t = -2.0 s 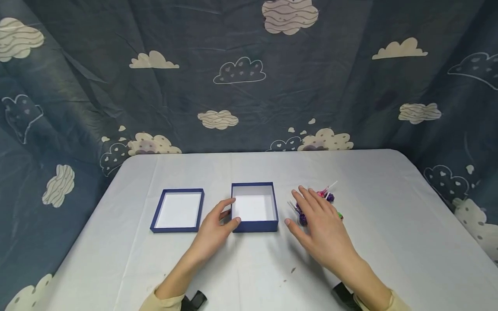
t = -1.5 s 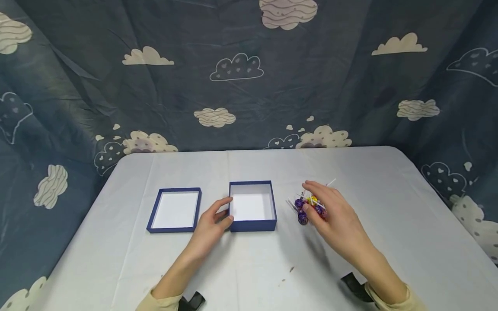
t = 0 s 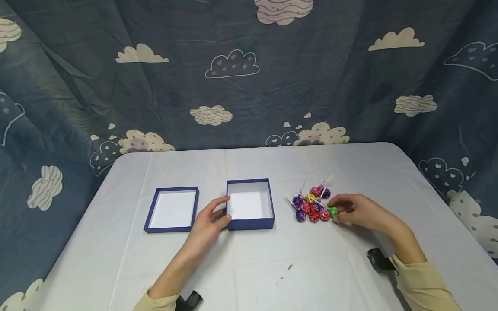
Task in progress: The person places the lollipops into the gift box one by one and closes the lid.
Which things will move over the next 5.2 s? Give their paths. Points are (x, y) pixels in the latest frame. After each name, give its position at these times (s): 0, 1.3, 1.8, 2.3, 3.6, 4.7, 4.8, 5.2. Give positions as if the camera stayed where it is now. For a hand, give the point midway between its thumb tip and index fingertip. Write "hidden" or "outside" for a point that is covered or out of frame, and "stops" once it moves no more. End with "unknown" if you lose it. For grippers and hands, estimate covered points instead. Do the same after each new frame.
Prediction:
green lollipop: (331, 211) (332, 192) (329, 191) (334, 188) (302, 188) (250, 184) (247, 185) (239, 193)
right hand: (336, 212) (336, 191) (333, 189) (334, 185) (306, 185) (254, 185) (251, 187) (243, 193)

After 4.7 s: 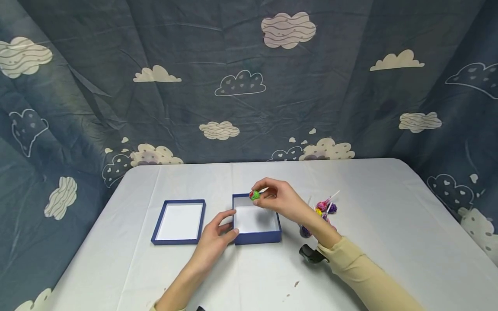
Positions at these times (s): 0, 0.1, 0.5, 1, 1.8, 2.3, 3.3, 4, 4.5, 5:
green lollipop: (256, 195) (253, 197) (245, 204) (242, 208) (240, 215) (239, 215) (242, 219) stops
right hand: (260, 197) (257, 198) (249, 205) (246, 208) (245, 215) (246, 215) (255, 209) (287, 217) (313, 222) (331, 227)

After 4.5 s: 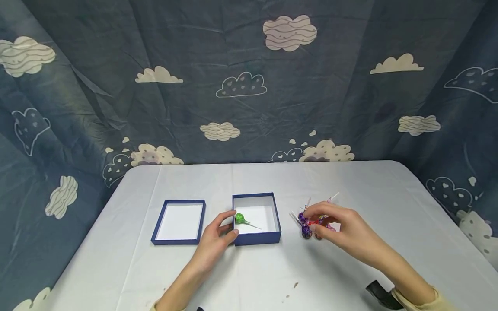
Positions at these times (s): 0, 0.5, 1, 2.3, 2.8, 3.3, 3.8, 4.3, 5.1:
pink and red lollipop: (330, 232) (330, 232) (330, 232) (329, 231) (329, 227) (327, 224) (320, 221) (307, 217) (288, 207)
right hand: (313, 223) (330, 228) (337, 229) (333, 232) (331, 229) (330, 226) (323, 221) (311, 217) (292, 207)

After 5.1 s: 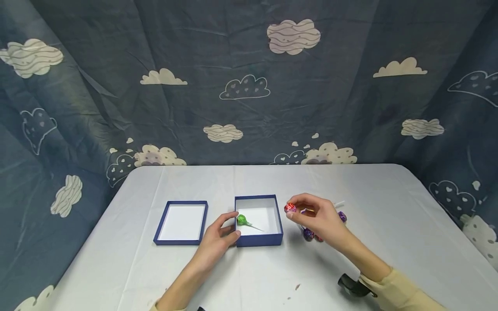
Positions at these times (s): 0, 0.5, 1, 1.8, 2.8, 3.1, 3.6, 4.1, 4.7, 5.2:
pink and red lollipop: (290, 208) (273, 199) (253, 201) (244, 207) (242, 211) (242, 212) (241, 213) stops
right hand: (294, 209) (276, 201) (257, 200) (248, 207) (246, 209) (247, 211) (247, 213) (248, 211) (253, 206) (267, 200)

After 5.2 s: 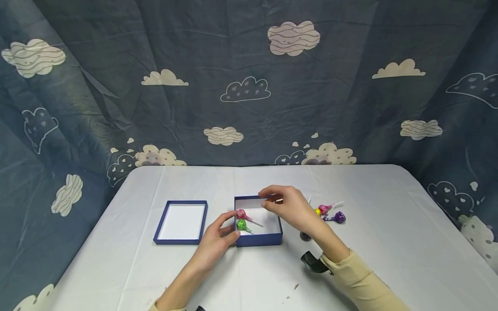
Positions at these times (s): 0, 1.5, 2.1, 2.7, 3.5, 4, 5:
red lollipop: (320, 235) (320, 235) (320, 235) (321, 235) (319, 234) (317, 229) (315, 217)
right hand: (267, 199) (312, 223) (327, 231) (327, 235) (323, 234) (322, 230) (317, 218)

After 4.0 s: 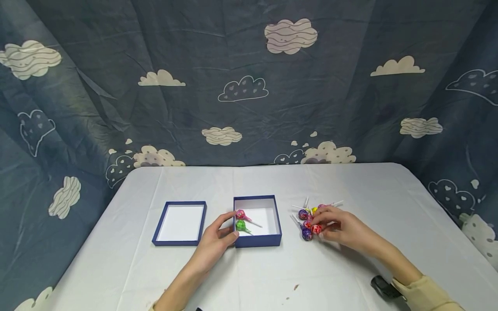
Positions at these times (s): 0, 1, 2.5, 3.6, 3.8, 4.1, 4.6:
red lollipop: (317, 229) (313, 217) (293, 205) (252, 211) (248, 214) (244, 218) (244, 224)
right hand: (321, 230) (316, 217) (298, 205) (258, 211) (254, 216) (250, 220) (250, 226)

